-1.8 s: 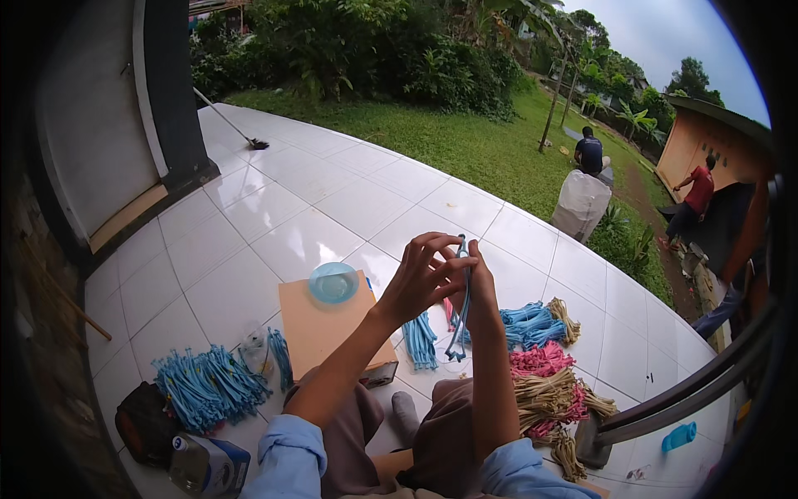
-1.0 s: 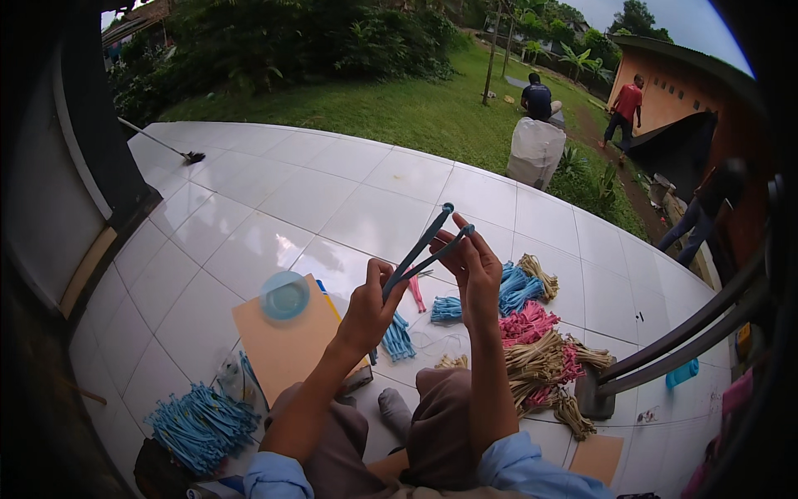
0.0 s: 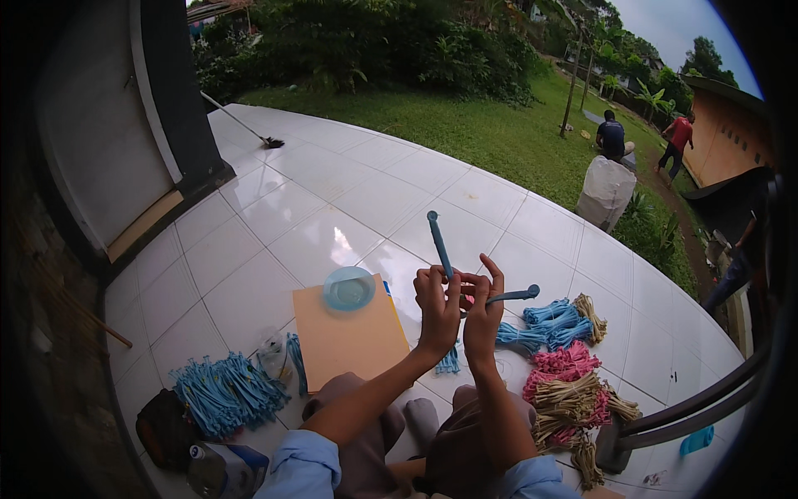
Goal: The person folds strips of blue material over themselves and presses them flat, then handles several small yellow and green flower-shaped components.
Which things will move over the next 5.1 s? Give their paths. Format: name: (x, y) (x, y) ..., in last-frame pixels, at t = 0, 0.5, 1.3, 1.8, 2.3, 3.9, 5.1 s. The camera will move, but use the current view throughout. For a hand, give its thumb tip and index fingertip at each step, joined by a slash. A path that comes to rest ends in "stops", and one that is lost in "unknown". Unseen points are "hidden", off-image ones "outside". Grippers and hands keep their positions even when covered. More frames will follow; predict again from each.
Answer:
pair of blue sandal straps: (456, 287) (467, 301) (411, 328) (403, 318) (402, 318) stops
left hand: (456, 279)/(451, 274) (403, 241)/(411, 236) (360, 348)/(371, 336) (351, 343)/(367, 329) (350, 344)/(365, 331) (363, 345)/(378, 327) (367, 344)/(379, 328)
right hand: (481, 276)/(479, 259) (489, 271)/(485, 258) (411, 322)/(409, 299) (410, 317)/(410, 278) (407, 314)/(408, 277) (406, 318)/(407, 282) (408, 312)/(390, 284)

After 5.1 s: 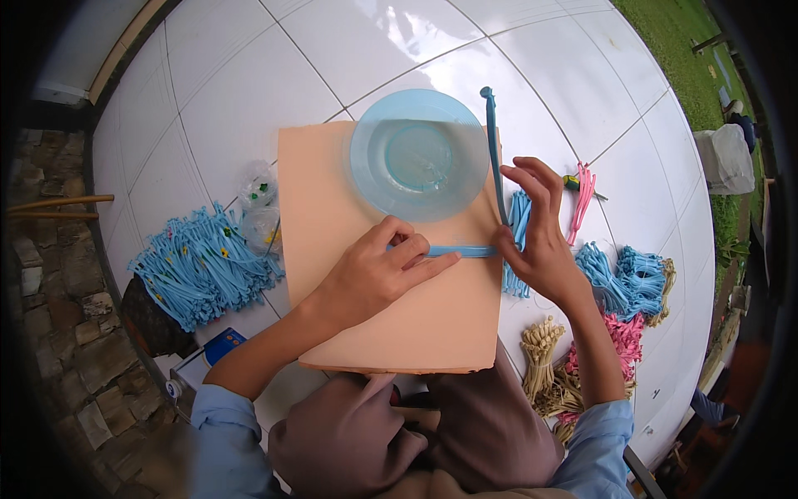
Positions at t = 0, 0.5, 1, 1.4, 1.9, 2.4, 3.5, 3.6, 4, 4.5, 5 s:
pair of blue sandal straps: (491, 251) (487, 249) (494, 252) (498, 247) (497, 249) (497, 247) (717, 413) (696, 430) (657, 440) (661, 394) (572, 324)
left hand: (416, 277)/(449, 252) (417, 279)/(455, 252) (419, 279)/(451, 254) (416, 277)/(452, 251) (416, 277)/(450, 252) (412, 268)/(445, 248) (706, 420)/(718, 388) (684, 427)/(694, 402) (637, 420)/(649, 400) (625, 475)/(658, 428) (517, 331)/(564, 319)
right hand: (512, 228)/(505, 170) (494, 205)/(455, 190) (507, 212)/(478, 200) (514, 235)/(480, 253) (505, 245)/(481, 255) (508, 232)/(542, 200) unknown

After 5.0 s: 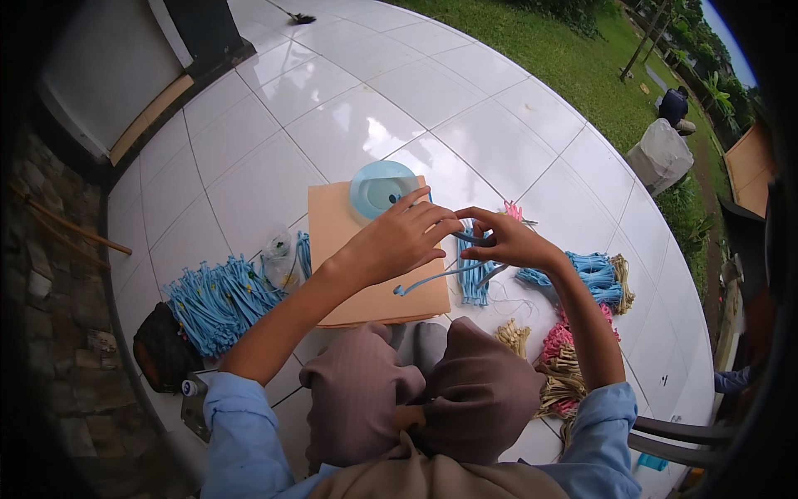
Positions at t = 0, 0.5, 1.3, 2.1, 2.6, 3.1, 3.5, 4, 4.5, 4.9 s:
pair of blue sandal straps: (474, 243) (437, 234) (432, 234) (429, 235) (430, 235) (432, 233) (476, 241) (249, 264) (285, 272) (310, 258)
left hand: (439, 247)/(455, 226) (392, 255)/(409, 240) (382, 256)/(402, 238) (388, 258)/(403, 237) (387, 258)/(403, 238) (386, 254)/(403, 237) (411, 236)/(408, 227) (107, 257)/(127, 182) (285, 283)/(285, 273) (309, 277)/(306, 268)
right hand: (466, 254)/(455, 218) (452, 246)/(441, 203) (439, 259)/(448, 214) (446, 259)/(420, 237) (446, 262)/(422, 237) (444, 252)/(449, 219) (482, 270)/(495, 209) (246, 188)/(202, 74) (289, 280)/(297, 254) (323, 284)/(329, 268)

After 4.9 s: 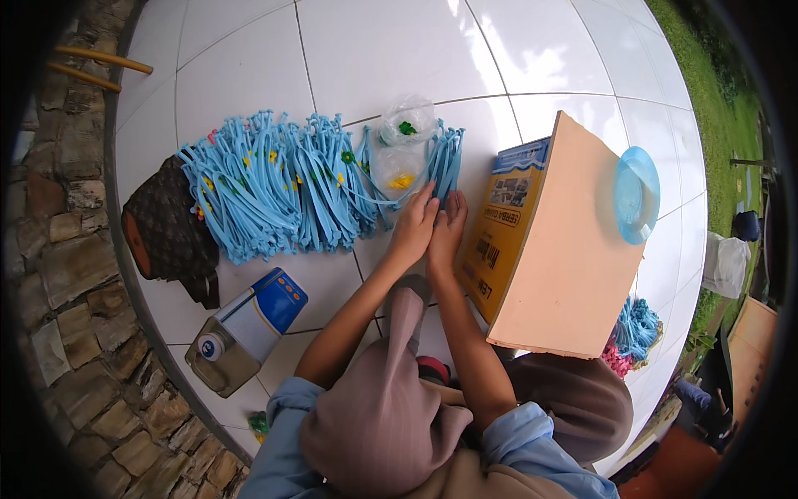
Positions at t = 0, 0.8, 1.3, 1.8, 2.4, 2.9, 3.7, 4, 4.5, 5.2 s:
pair of blue sandal straps: hidden hidden (593, 249) (621, 282) (693, 371) (698, 366) (685, 375) (676, 370) (686, 362) (694, 387)
left hand: (435, 198)/(429, 178) (661, 321)/(661, 306) (565, 281)/(569, 267) (620, 272)/(616, 279) (706, 379)/(699, 353) (726, 353)/(714, 353) (662, 402)/(660, 374) (671, 393)/(732, 365) (689, 379)/(675, 370) (692, 395)/(679, 381)
right hand: (443, 211)/(456, 191) (655, 303)/(661, 287) (586, 280)/(599, 269) (622, 303)/(635, 290) (714, 374)/(728, 354) (680, 397)/(700, 339) (683, 385)/(715, 355) (675, 390)/(704, 365) (712, 409)/(719, 372) (711, 399)/(727, 372)

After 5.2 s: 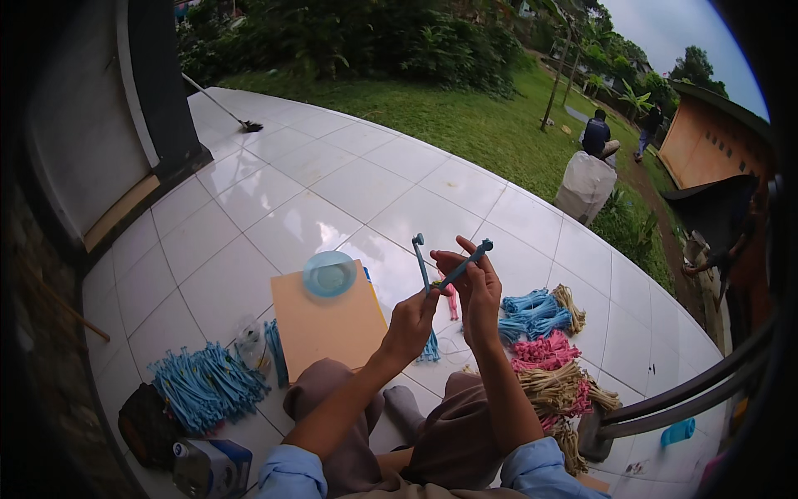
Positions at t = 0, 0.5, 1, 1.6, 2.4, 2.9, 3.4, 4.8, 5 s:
pair of blue sandal straps: (436, 284) (394, 299) (407, 279) (377, 313) stops
left hand: (438, 288)/(445, 298) (379, 259)/(403, 253) (326, 255)/(336, 245) (324, 335)/(334, 320) (322, 337)/(336, 319) (323, 334)/(341, 316) (340, 331)/(355, 315) stops
right hand: (464, 263)/(456, 240) (422, 278)/(409, 270) (421, 259)/(421, 230) (386, 313)/(392, 270) (382, 306)/(383, 266) (380, 306)/(381, 266) (380, 309)/(382, 267) (384, 304)/(388, 273) (386, 301)/(383, 276)

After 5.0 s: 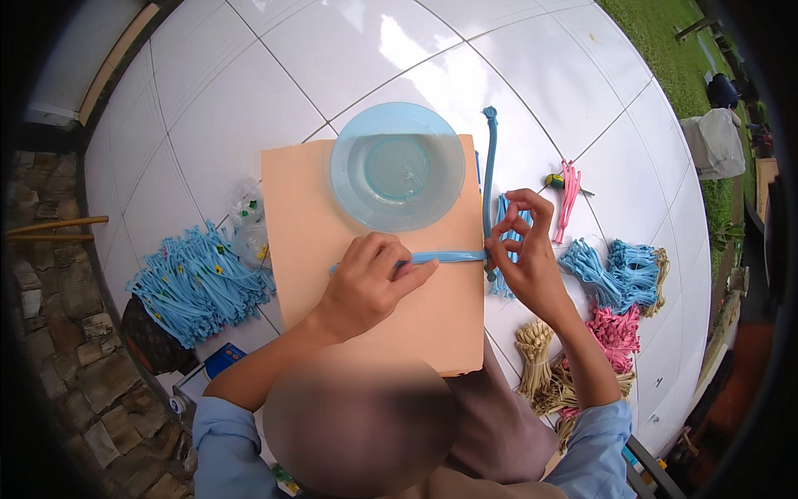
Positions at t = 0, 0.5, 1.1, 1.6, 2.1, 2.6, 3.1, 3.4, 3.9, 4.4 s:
pair of blue sandal straps: (478, 256) (474, 255) (471, 254) (458, 256) (466, 258) (473, 251) (471, 255) (468, 252) (463, 241) (511, 293)
left hand: (402, 270)/(433, 262) (396, 271)/(432, 258) (399, 271)/(430, 260) (403, 277)/(432, 258) (408, 278)/(433, 260) (404, 278)/(429, 261) (405, 278)/(429, 260) (404, 278)/(428, 259) (404, 271)/(429, 256) (425, 302)/(451, 297)
right hand: (496, 239)/(509, 193) (494, 246)/(483, 207) (494, 241)/(476, 187) (485, 224)/(434, 195) (491, 240)/(447, 201) (489, 242)/(457, 261) (486, 241)/(481, 220) (486, 248)/(463, 247) (484, 238)/(474, 222) (524, 289)/(563, 228)

